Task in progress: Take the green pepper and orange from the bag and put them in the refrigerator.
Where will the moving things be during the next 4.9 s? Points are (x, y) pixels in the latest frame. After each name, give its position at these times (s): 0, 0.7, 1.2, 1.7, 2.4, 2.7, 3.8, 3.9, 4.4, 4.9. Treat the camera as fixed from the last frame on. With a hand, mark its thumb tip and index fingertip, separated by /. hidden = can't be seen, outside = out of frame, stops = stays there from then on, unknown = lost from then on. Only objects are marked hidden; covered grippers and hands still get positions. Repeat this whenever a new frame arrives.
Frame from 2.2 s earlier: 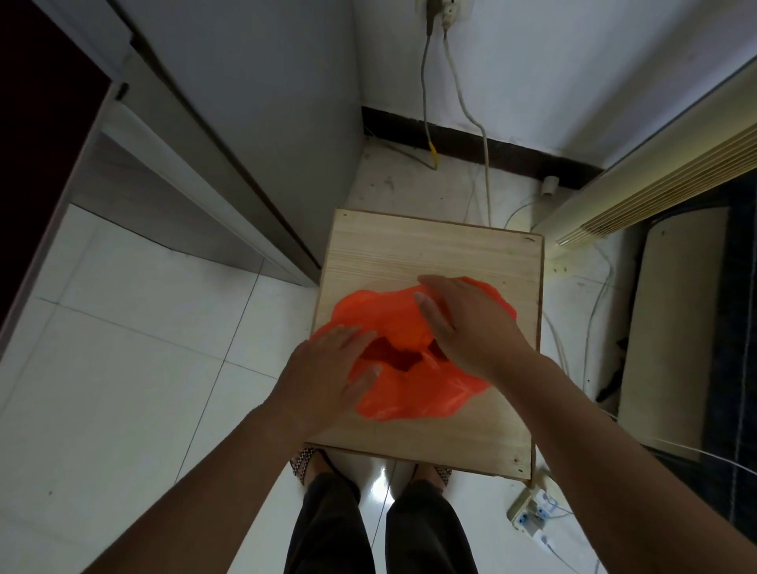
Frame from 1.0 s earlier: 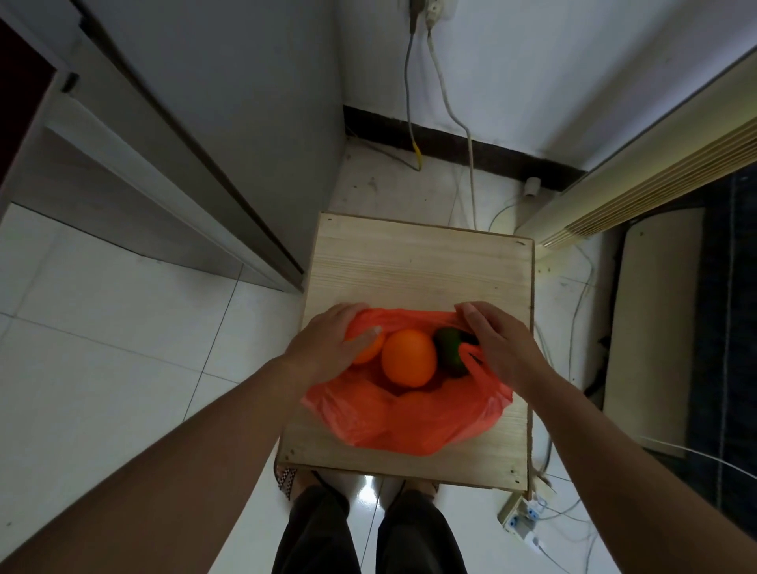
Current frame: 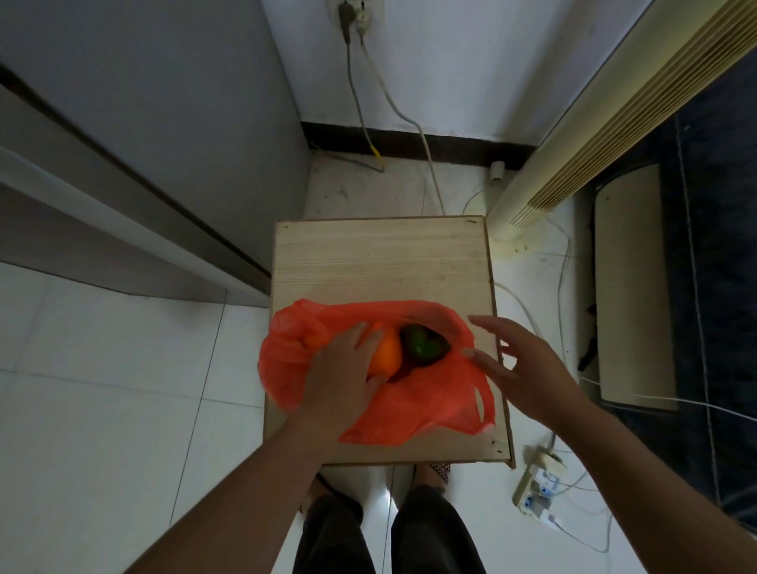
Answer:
green bell pepper: (422, 344) (422, 344) (422, 344) (423, 337) (376, 365) (351, 351) hidden hidden hidden hidden
orange: (381, 350) (342, 323) (477, 319) (494, 319) (484, 351) (488, 361) hidden hidden hidden hidden
left hand: (387, 369)/(381, 316) (347, 347)/(311, 283) (406, 353)/(400, 309) (433, 356)/(421, 306) (393, 389)/(373, 326) (380, 394)/(331, 308) unknown
right hand: (466, 352)/(462, 314) (371, 358)/(369, 262) (469, 349)/(486, 283) (485, 352)/(512, 285) (472, 390)/(499, 316) (477, 408)/(501, 309) unknown

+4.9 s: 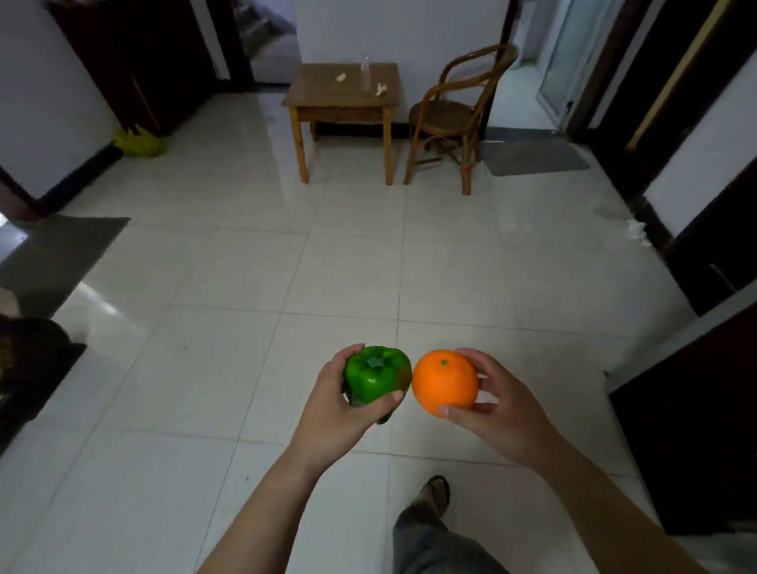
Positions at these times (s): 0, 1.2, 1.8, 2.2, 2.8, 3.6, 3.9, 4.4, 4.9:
green bell pepper: (377, 379) outside outside outside outside outside outside stops
orange: (445, 382) outside outside outside outside outside outside outside outside
left hand: (400, 396)/(367, 344) outside outside outside outside outside outside outside outside
right hand: (438, 411)/(454, 352) outside outside outside outside outside outside outside outside

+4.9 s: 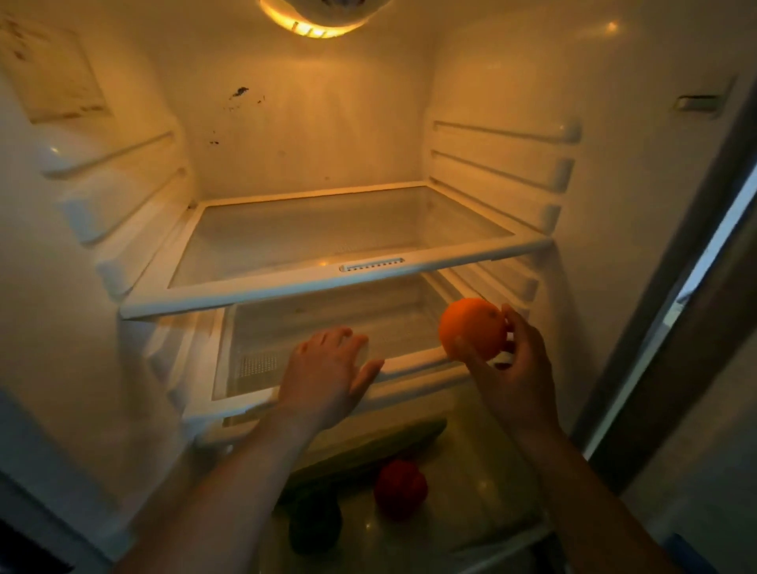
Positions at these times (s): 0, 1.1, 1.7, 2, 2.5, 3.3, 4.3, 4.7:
orange: (472, 329) (471, 305) (465, 304) (465, 304) (465, 304) (465, 304) hidden hidden
left hand: (377, 361)/(368, 334) (414, 353)/(407, 327) (414, 357)/(406, 327) (400, 400)/(389, 363) (380, 468)/(385, 402) outside unknown
right hand: (460, 342)/(503, 301) (453, 326)/(489, 280) (452, 377)/(490, 330) (444, 423)/(471, 379) (426, 479)/(445, 432) outside unknown

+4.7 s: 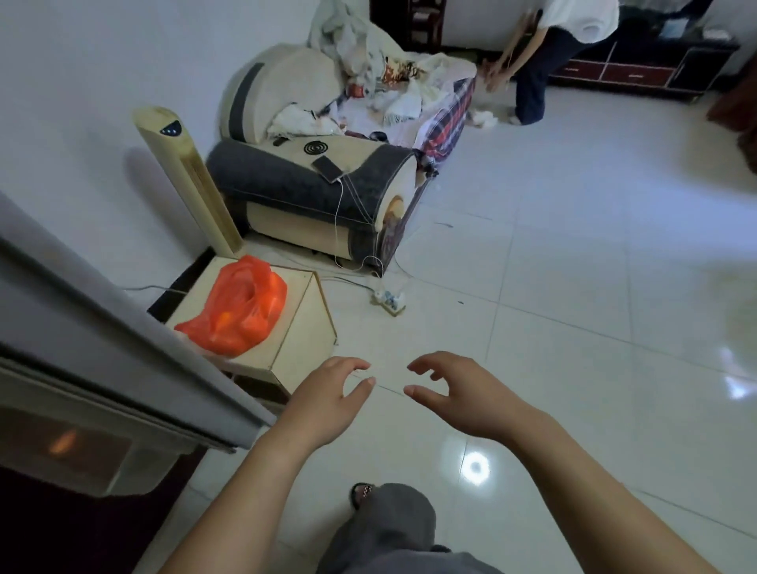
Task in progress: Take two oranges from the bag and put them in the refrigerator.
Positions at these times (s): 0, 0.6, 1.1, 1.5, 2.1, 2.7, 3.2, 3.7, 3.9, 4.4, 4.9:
red plastic bag: (237, 308) (237, 308) (237, 308) (237, 308) (237, 308) (243, 302) (254, 307) (260, 314) (259, 314) (257, 312) (260, 306)
small orange: hidden (223, 321) (223, 321) (223, 321) (223, 321) (223, 321) (223, 321) (225, 317) (223, 312) (219, 306) (209, 306)
left hand: (373, 374)/(373, 360) (339, 264)/(334, 258) (266, 238)/(259, 249) (195, 265)/(188, 271) (172, 295)/(159, 306) (225, 326)/(217, 353) (222, 315)/(204, 338) (227, 322)/(211, 347) (226, 319)/(210, 342) (228, 310)/(212, 331) (209, 296)/(198, 318)
right hand: (404, 384)/(405, 362) (350, 252)/(350, 240) (282, 205)/(273, 204) (245, 213)/(230, 211) (204, 242)/(198, 246) (209, 293)/(196, 303) (231, 307)/(205, 323) (233, 311)/(208, 325) (232, 303)/(210, 316) (234, 299)/(205, 311) (217, 277)/(190, 291)

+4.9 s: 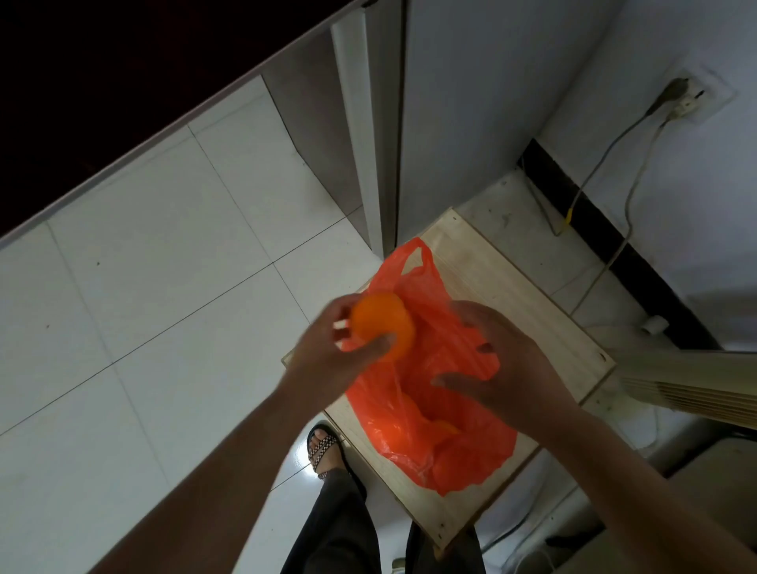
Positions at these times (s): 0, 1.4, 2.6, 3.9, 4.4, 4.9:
small orange: (381, 325) (341, 386) (372, 382) hidden hidden hidden
large orange: hidden (393, 378) (457, 371) hidden hidden hidden
left hand: (396, 337)/(370, 296) (369, 415)/(344, 349) (390, 404)/(376, 345) unknown
right hand: (431, 378)/(447, 300) (442, 388)/(446, 337) (448, 388)/(465, 335) unknown

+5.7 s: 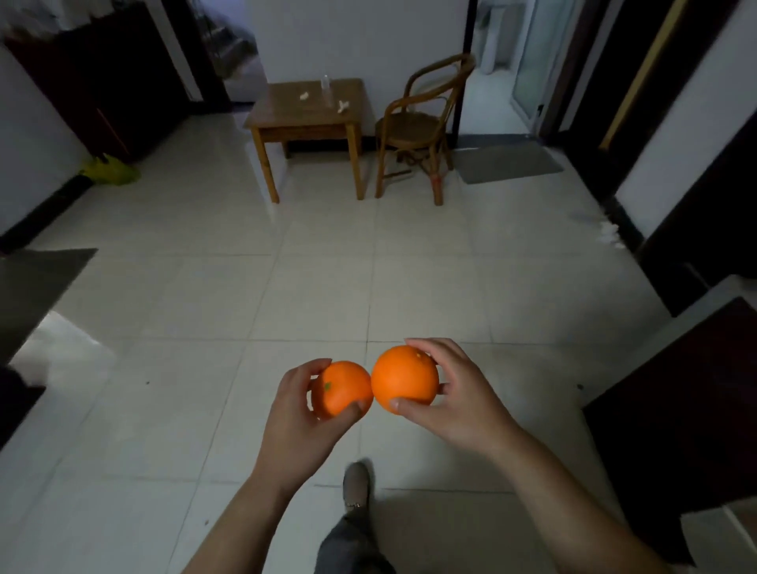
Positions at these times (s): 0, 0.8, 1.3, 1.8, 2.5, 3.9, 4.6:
small orange: (344, 391) (586, 200) outside outside outside outside outside
large orange: (405, 379) (631, 219) outside outside outside outside outside
left hand: (362, 405)/(332, 358) (594, 215)/(600, 176) outside outside outside outside outside
right hand: (392, 402)/(403, 338) (606, 232)/(670, 191) outside outside outside outside outside

